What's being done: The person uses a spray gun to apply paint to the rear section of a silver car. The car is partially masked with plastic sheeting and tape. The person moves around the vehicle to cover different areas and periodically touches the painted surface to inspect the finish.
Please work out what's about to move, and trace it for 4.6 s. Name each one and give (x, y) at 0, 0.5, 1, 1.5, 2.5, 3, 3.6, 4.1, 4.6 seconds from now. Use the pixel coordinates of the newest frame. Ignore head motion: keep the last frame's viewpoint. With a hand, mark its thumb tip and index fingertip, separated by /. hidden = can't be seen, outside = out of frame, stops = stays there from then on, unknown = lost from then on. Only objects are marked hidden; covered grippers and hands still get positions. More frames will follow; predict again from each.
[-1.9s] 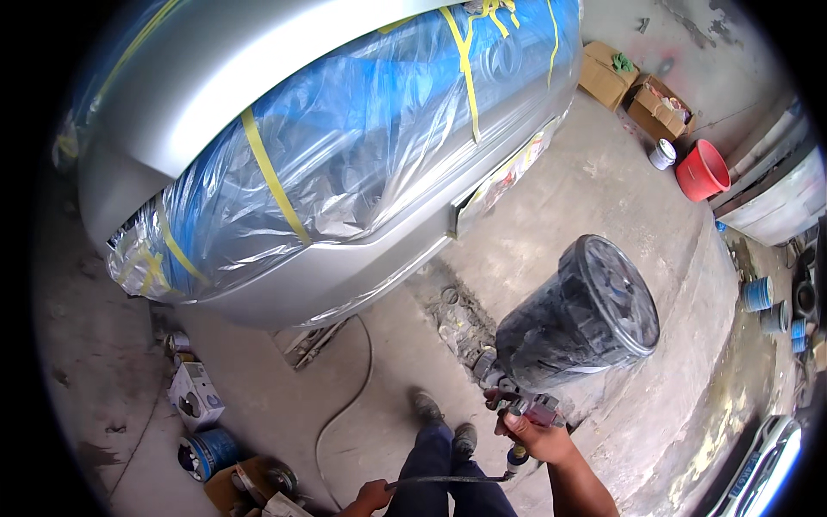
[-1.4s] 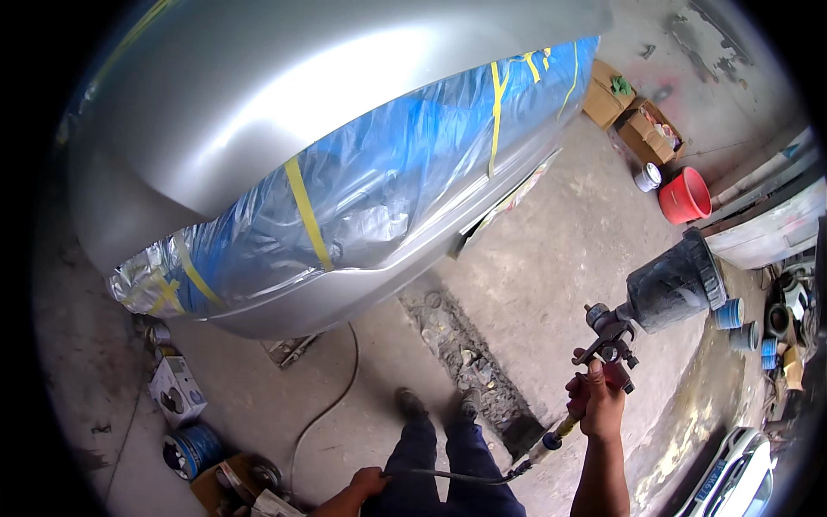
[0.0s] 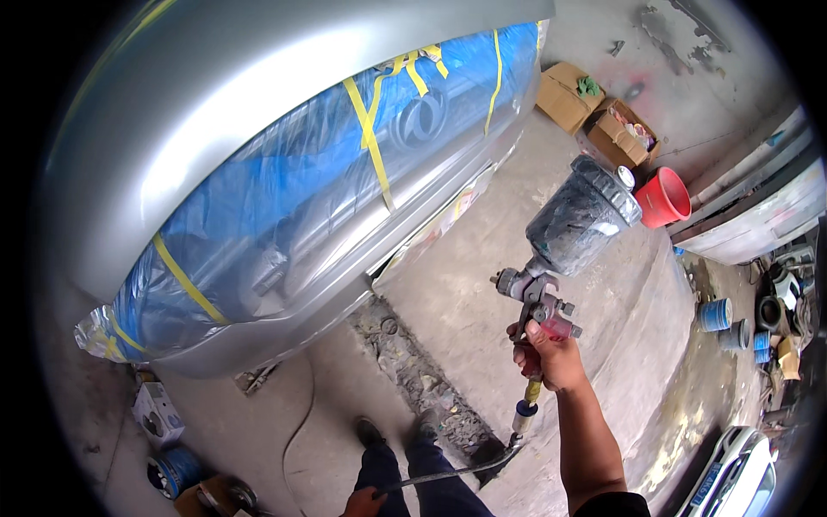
paint spray gun with gray cup: (558, 252) (608, 226) (557, 291) (457, 450) (391, 392) (457, 357) (445, 374) (375, 383) (426, 353)
long gray air hose: (420, 480) (421, 469) (410, 488) (387, 509) (357, 510) (350, 458) (333, 459) (311, 428) (307, 433)
left hand: (388, 496)/(375, 498) (383, 504)/(372, 504) (382, 512)/(369, 515) outside outside (324, 484)/(318, 477) (307, 473)/(305, 468) (272, 469)/(269, 465) (268, 458)/(263, 454)
right hand: (532, 321)/(520, 331) (571, 275)/(567, 287) (522, 350)/(522, 344) (431, 462)/(431, 449) (377, 429)/(380, 426) (428, 380)/(430, 383) (414, 391)/(414, 390) (361, 409)/(362, 412) (395, 368)/(393, 369)

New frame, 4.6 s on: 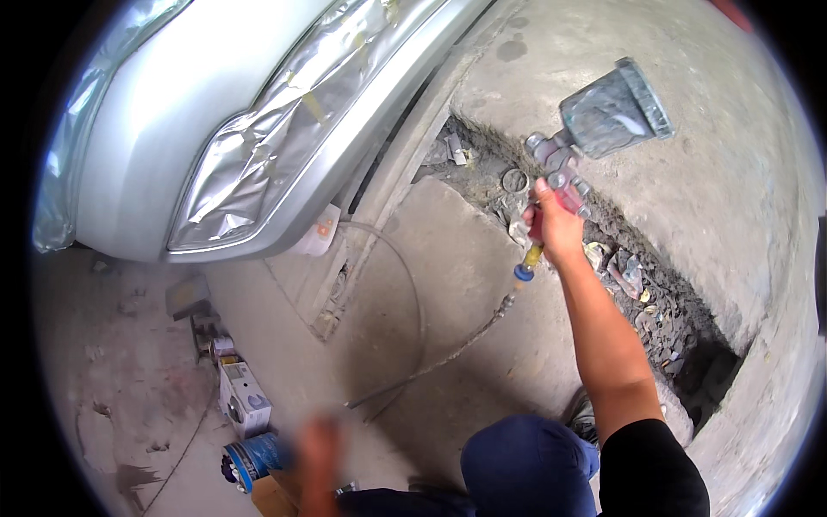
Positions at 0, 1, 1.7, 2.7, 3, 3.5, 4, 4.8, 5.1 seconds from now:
paint spray gun with gray cup: (584, 136) (402, 283) (433, 332) (393, 445) (305, 387) (446, 412) (275, 345) (367, 393) (370, 396)
long gray air hose: (403, 381) (352, 415) (354, 421) (363, 444) (369, 408) (404, 433) (393, 420) (365, 408) (343, 417)
left hand: (331, 430)/(324, 423) (428, 464)/(434, 457) (401, 474)/(410, 469) (339, 448)/(339, 441) (342, 446)/(341, 440) (347, 450)/(347, 442) (342, 447)/(340, 441) (344, 450)/(342, 446) (340, 471)/(338, 465)
right hand: (534, 186)/(533, 199) (448, 305)/(427, 276) (462, 374)/(448, 356) (375, 433)/(370, 420) (316, 427)/(322, 416) (403, 422)/(419, 404) (302, 420)/(322, 392) (351, 411)/(356, 399) (366, 428)/(362, 411)

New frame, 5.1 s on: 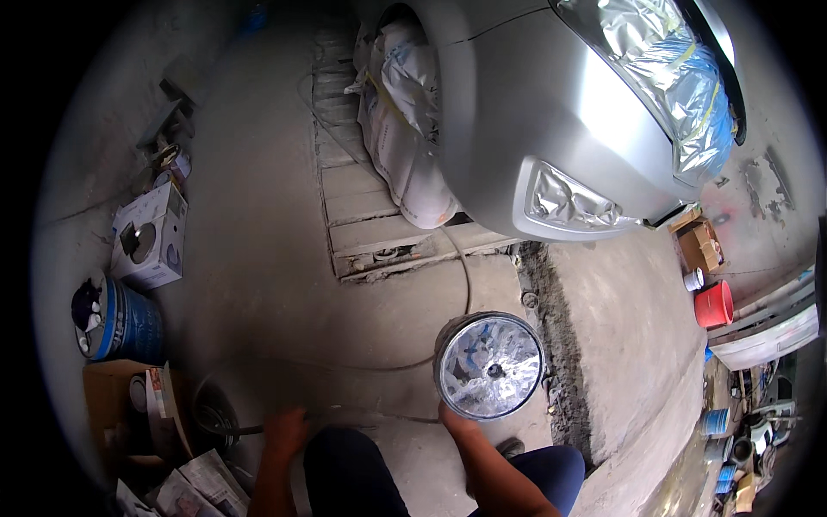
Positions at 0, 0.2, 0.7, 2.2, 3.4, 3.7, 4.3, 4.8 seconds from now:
paint spray gun with gray cup: (485, 367) (505, 368) (473, 339) (467, 372) (559, 422) (686, 471) (668, 478) (730, 396)
long gray air hose: (362, 370) (360, 434) (341, 460) (288, 435) (243, 460) (262, 475) (440, 502) (593, 431)
left hand: (308, 424)/(303, 417) (319, 453)/(311, 447) (284, 476)/(275, 471) (219, 429)/(214, 422) (172, 420)/(167, 406) (186, 434)/(177, 413) (380, 500)/(346, 485) (570, 434)/(539, 440)
right hand: (442, 392)/(443, 376) (457, 401)/(459, 384) (439, 380)/(452, 355) (402, 339)/(453, 331) (471, 400)/(485, 390) (620, 484)/(622, 475) (651, 488)/(652, 471) (723, 408)/(720, 395)

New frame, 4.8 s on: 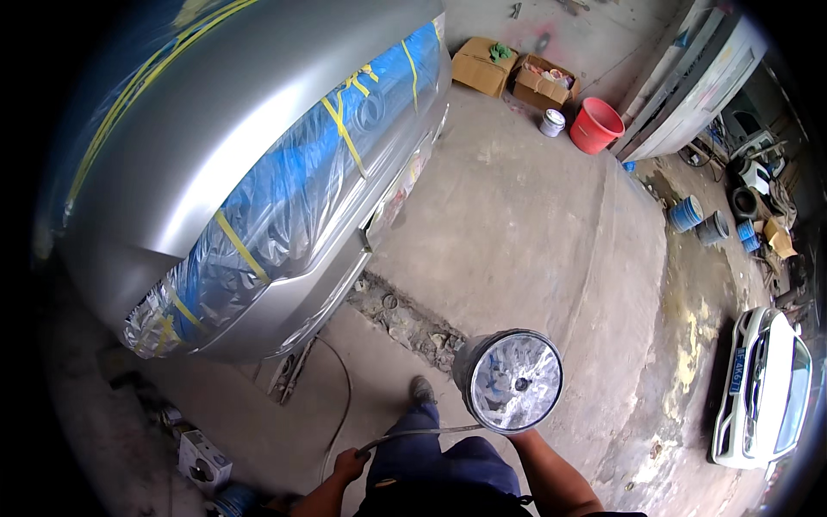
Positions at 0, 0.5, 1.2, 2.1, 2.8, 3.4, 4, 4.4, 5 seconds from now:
paint spray gun with gray cup: (504, 379) (522, 215) (541, 86) (525, 47) (523, 44) (531, 145) (523, 131) (521, 120) (509, 115)
long gray air hose: (407, 433) (435, 380) (503, 283) (520, 219) (548, 195) (522, 254) (524, 255) (520, 255) (517, 249)
left hand: (371, 454)/(361, 461) (405, 416)/(397, 429) (499, 328)/(500, 344) (536, 258)/(539, 272) (579, 227)/(581, 239) (599, 235)/(600, 245) (591, 222)/(589, 227) stops
right hand: (480, 407)/(478, 391) (515, 257)/(510, 254) (543, 112)/(541, 118) (528, 68)/(527, 72) (530, 67)/(530, 68) (525, 144)/(520, 144) (516, 147)/(509, 144) (513, 139)/(508, 137) (507, 134)/(506, 136)

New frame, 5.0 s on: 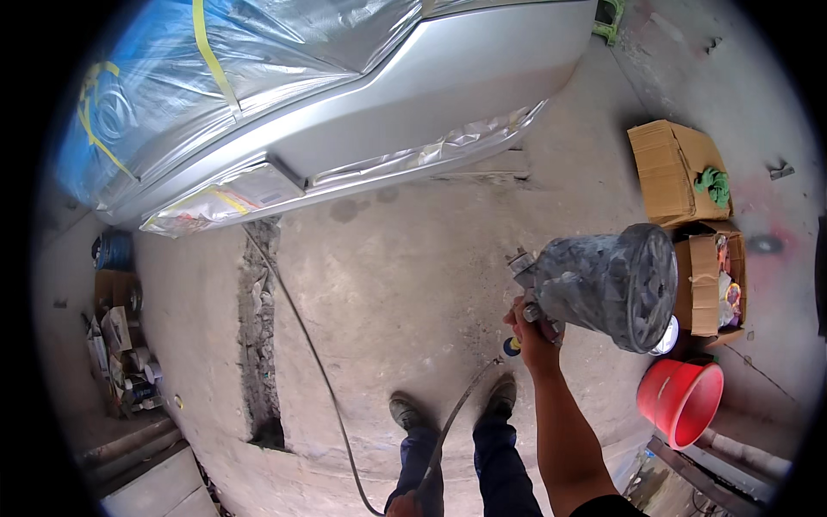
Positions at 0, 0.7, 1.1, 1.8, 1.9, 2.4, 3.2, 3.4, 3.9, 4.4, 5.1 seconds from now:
paint spray gun with gray cup: (575, 287) (595, 327) (705, 279) (777, 253) (769, 249) (766, 223) (750, 163) (773, 172) (674, 311) (717, 216) (683, 240)
long gray air hose: (336, 403) (337, 398) (350, 400) (476, 423) (476, 420) (462, 435) (507, 406) (551, 389) (445, 451) (557, 389) (568, 347)
left hand: (419, 502)/(416, 495) (425, 502)/(419, 495) (425, 509)/(420, 503) (428, 493)/(421, 497) (426, 492)/(418, 495) (400, 490)/(394, 493) (457, 479)/(447, 481) (520, 468)/(509, 469) (568, 493)/(558, 497) (565, 442)/(559, 450) (572, 403)/(566, 411)
right hand: (516, 308)/(516, 307) (543, 340)/(543, 334) (644, 302)/(638, 297) (734, 272)/(720, 263) (723, 270)/(709, 262) (712, 282)/(703, 287) (735, 214)/(724, 215) (750, 190)/(741, 191) (674, 283)/(667, 271) (671, 234)/(670, 225) (636, 245)/(631, 242)

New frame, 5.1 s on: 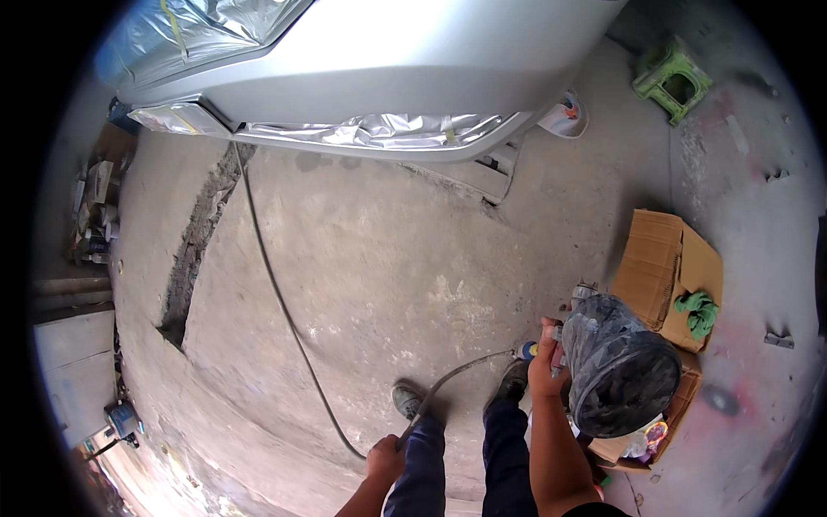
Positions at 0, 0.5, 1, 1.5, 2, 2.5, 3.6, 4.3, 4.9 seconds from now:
paint spray gun with gray cup: (607, 355) (327, 331) (599, 358) (721, 227) (684, 278) (756, 215) (755, 152) (709, 131) (680, 171)
long gray air hose: (433, 390) (404, 393) (423, 428) (480, 398) (500, 439) (520, 424) (518, 410) (545, 392) (557, 393)
left hand: (405, 445)/(398, 447) (396, 442)/(389, 446) (389, 470)/(383, 471) (445, 477)/(424, 478) (466, 485)/(446, 488) (482, 476)/(461, 482) (473, 451)/(453, 459) (514, 433)/(493, 445) (534, 433)/(514, 444)
right hand: (544, 331)/(543, 323) (385, 308)/(378, 282) (543, 370)/(544, 359) (689, 246)/(678, 243) (657, 329)/(651, 317) (726, 238)/(717, 232) (749, 202)/(735, 200) (715, 177)/(702, 180) (678, 206)/(670, 209)

